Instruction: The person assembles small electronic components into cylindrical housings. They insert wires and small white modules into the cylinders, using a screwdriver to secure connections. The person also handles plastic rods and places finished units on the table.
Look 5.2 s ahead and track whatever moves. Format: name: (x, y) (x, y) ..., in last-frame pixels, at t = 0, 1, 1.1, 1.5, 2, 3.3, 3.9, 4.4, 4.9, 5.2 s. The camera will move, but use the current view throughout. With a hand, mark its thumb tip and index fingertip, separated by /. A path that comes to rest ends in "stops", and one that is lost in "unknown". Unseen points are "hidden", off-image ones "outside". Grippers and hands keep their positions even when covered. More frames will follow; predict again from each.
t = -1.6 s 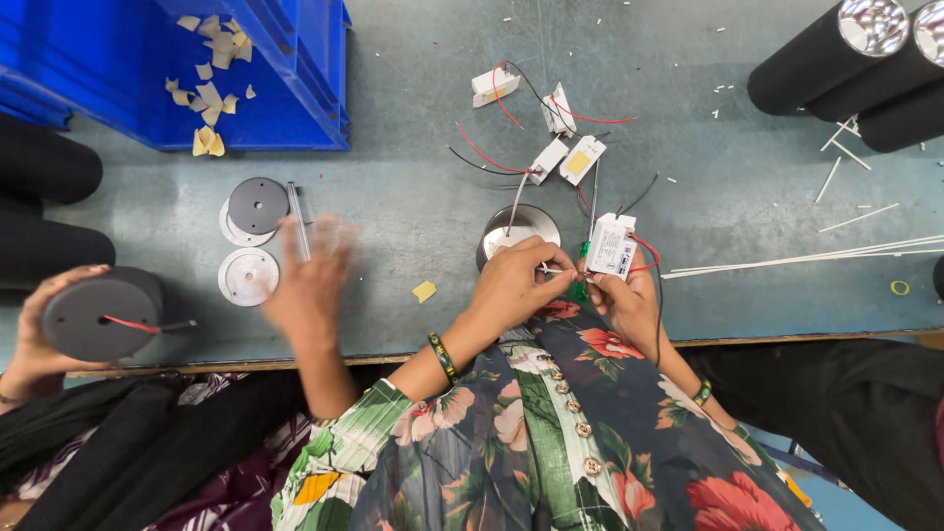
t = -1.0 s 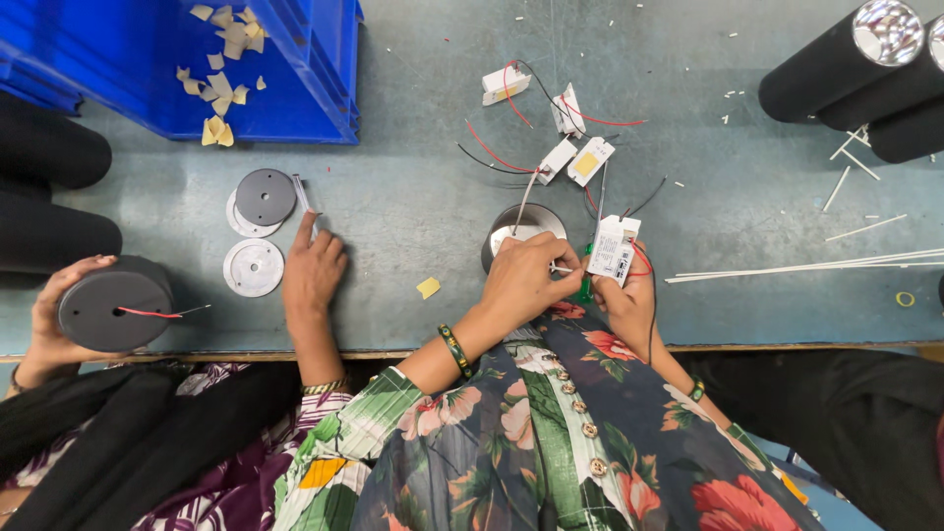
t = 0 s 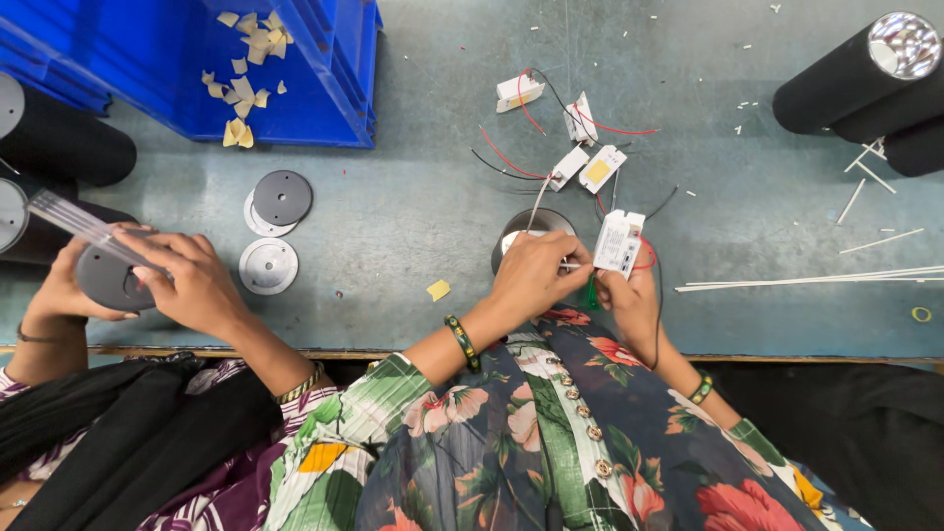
white driver module with wires: (618, 243) (635, 231) (635, 231) (629, 232) (620, 231) (617, 204) (534, 227) (552, 232) (584, 195) (586, 201)
yellow adhesive backing paper: hidden hidden hidden hidden hidden hidden (544, 229) (543, 226) (561, 209) (572, 199)
left hand: (593, 270)/(584, 265) (588, 252)/(592, 243) (588, 253)/(590, 245) (586, 255)/(583, 247) (584, 255)/(579, 247) (559, 243)/(553, 219) (524, 223)/(527, 203) (513, 221)/(536, 231) (546, 228)/(548, 214) (557, 218)/(553, 210)
right hand: (604, 270)/(607, 252) (612, 254)/(624, 235) (611, 254)/(622, 235) (602, 253)/(607, 237) (599, 251)/(604, 237) (596, 236)/(611, 192) (581, 249)/(562, 245) (571, 271)/(567, 243) (587, 209)/(579, 179) (594, 219)/(584, 190)

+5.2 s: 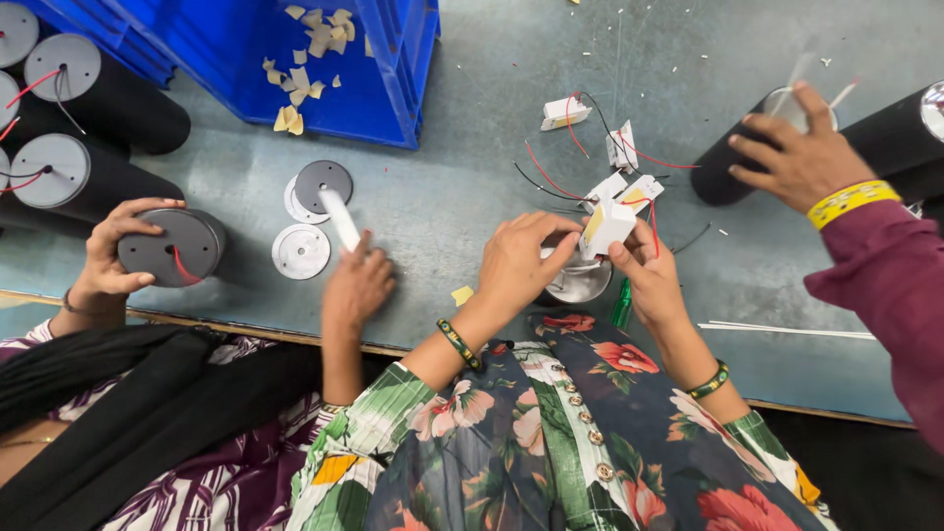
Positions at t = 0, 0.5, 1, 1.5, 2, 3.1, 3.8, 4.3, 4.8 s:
white driver module with wires: (606, 229) (604, 234) (599, 235) (591, 237) (598, 235) (559, 218) (595, 241) (582, 243) (585, 236)
yellow adhesive backing paper: (593, 226) (588, 229) (584, 231) (580, 234) (545, 225) (334, 76) stops
left hand: (576, 241)/(573, 233) (585, 239)/(580, 232) (581, 242)/(570, 240) (568, 236)/(561, 237) (526, 224)/(525, 230) (272, 27)/(232, 19) (555, 280)/(550, 263) (553, 268)/(562, 252) (538, 265)/(563, 247)
right hand: (611, 246)/(605, 218) (597, 258)/(603, 225) (586, 262)/(599, 225) (587, 263)/(595, 226) (599, 259)/(610, 222) (556, 238)/(571, 211) (595, 252)/(625, 233) (577, 261)/(581, 232) (601, 267)/(572, 233)

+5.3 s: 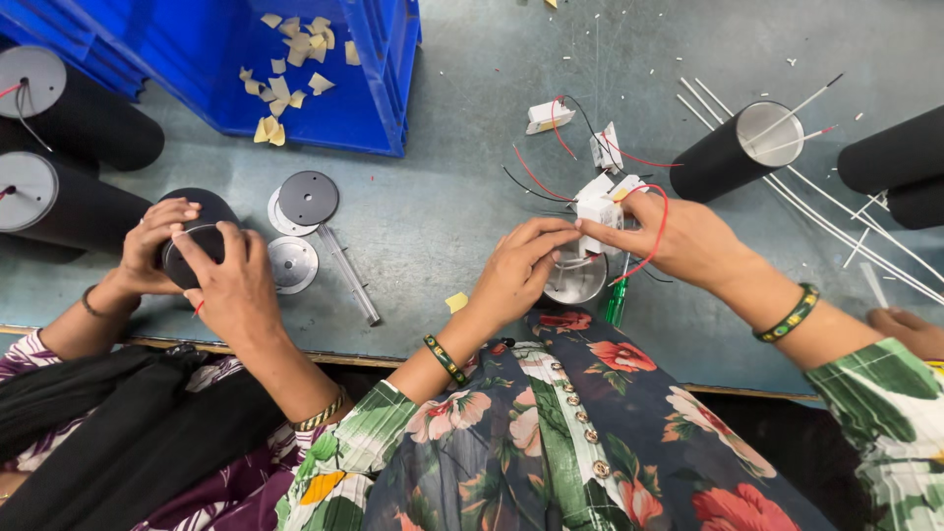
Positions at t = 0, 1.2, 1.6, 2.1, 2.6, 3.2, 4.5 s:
white driver module with wires: (597, 223) (631, 264) (631, 272) (614, 240) (593, 259) (564, 264) (545, 278)
left hand: (555, 257)/(577, 234) (566, 259)/(565, 249) (569, 258)/(567, 250) (564, 253)/(562, 240) (557, 265)/(555, 250) (540, 274)/(546, 259) (495, 277)/(495, 258)
right hand: (633, 232)/(580, 223) (624, 239)/(616, 264) (622, 247)/(599, 257) (630, 210)/(599, 225) (605, 278)/(601, 235) (572, 285)/(578, 249) (557, 286)/(553, 267)

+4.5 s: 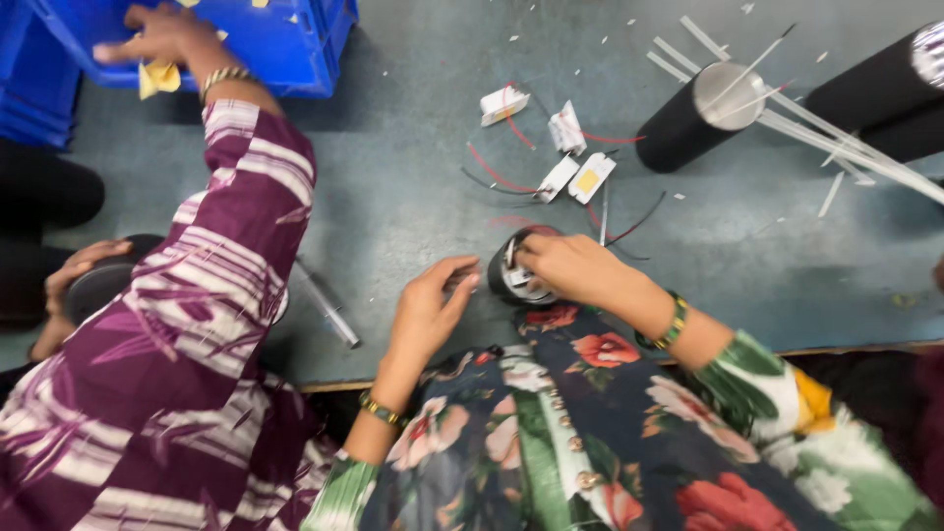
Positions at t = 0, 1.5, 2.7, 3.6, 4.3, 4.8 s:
black cylindrical housing: (525, 270) (547, 266) (535, 260) (534, 261) (555, 235) (558, 246)
white driver module with wires: (522, 273) (539, 260) (539, 260) (539, 260) (539, 260) (554, 255)
green-handled screwdriver: hidden (609, 233) (581, 240) (576, 250) (582, 229) (586, 254)
left hand: (473, 280)/(471, 260) (549, 319)/(567, 306) (544, 312)/(557, 301) (548, 306)/(562, 294) (564, 276)/(573, 253) (560, 294)/(572, 275)
right hand: (535, 278)/(530, 260) (598, 207)/(599, 241) (552, 219)/(566, 254) (573, 226)/(574, 208) (596, 142)/(601, 171) (628, 233)/(633, 221)

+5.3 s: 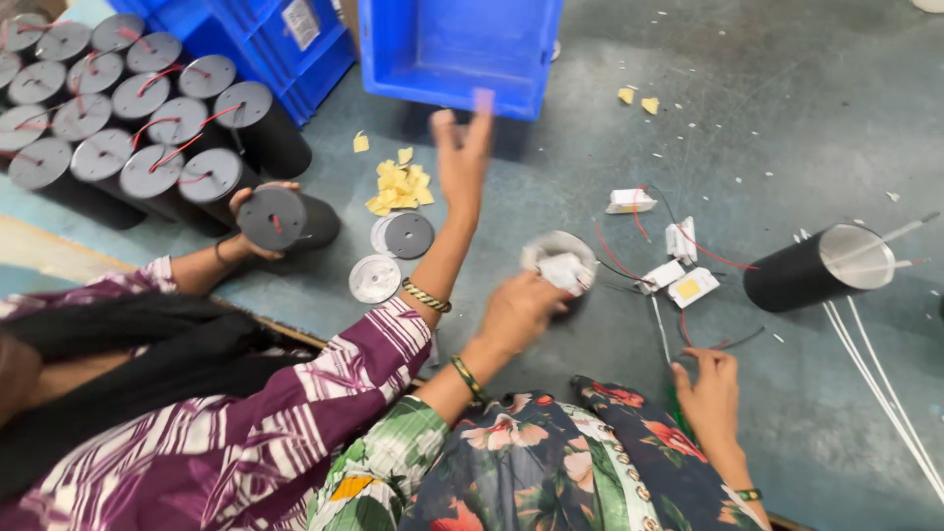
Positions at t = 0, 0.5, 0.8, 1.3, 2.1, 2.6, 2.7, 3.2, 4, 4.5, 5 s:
black cylindrical housing: (558, 268) (453, 192) stops
white driver module with wires: (562, 271) (452, 185) stops
black cylindrical housing: (817, 268) (817, 268) (817, 268) (767, 230) (538, 321) stops
white driver module with wires: (692, 288) (692, 288) (692, 288) (692, 288) (692, 288) (666, 274) (674, 275) (675, 320) (605, 294) (681, 325) (671, 322)
left hand: (560, 306)/(565, 295) (458, 220)/(456, 192) (470, 229)/(454, 166) (474, 297)/(480, 271) (499, 303)/(506, 290) (485, 330)/(489, 317) (489, 338)/(493, 324) (606, 361)/(614, 305) (569, 316)/(554, 265) (544, 351)/(542, 315) (529, 359)/(532, 342)
right hand: (676, 366)/(690, 348) (678, 368)/(700, 349) (746, 311)/(802, 293) (715, 240)/(748, 242) (629, 313)/(632, 305) (641, 277)/(666, 249) (666, 265)/(675, 246) (717, 326)/(661, 304) (581, 352)/(600, 309) (663, 331)/(648, 310) (660, 356)/(650, 328)

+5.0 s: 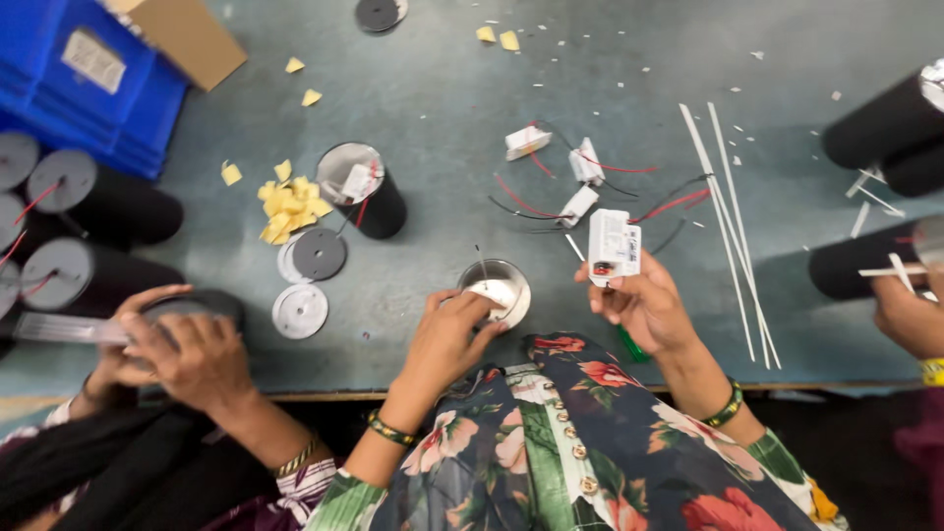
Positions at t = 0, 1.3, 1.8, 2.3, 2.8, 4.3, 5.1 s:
white driver module with wires: (614, 246) (584, 263) (579, 270) (573, 275) (566, 280) (566, 262) (557, 264)
left hand: (500, 326)/(497, 309) (525, 310)/(521, 303) (535, 313)/(529, 309) (537, 312)/(531, 311) (536, 313)/(528, 313) (526, 291)/(522, 288) (532, 298)/(523, 295)
right hand: (615, 278)/(599, 255) (564, 295)/(570, 266) (575, 301)/(569, 270) (566, 305)/(565, 274) (560, 311)/(556, 280) (564, 289)/(561, 260) (556, 292)/(562, 252)

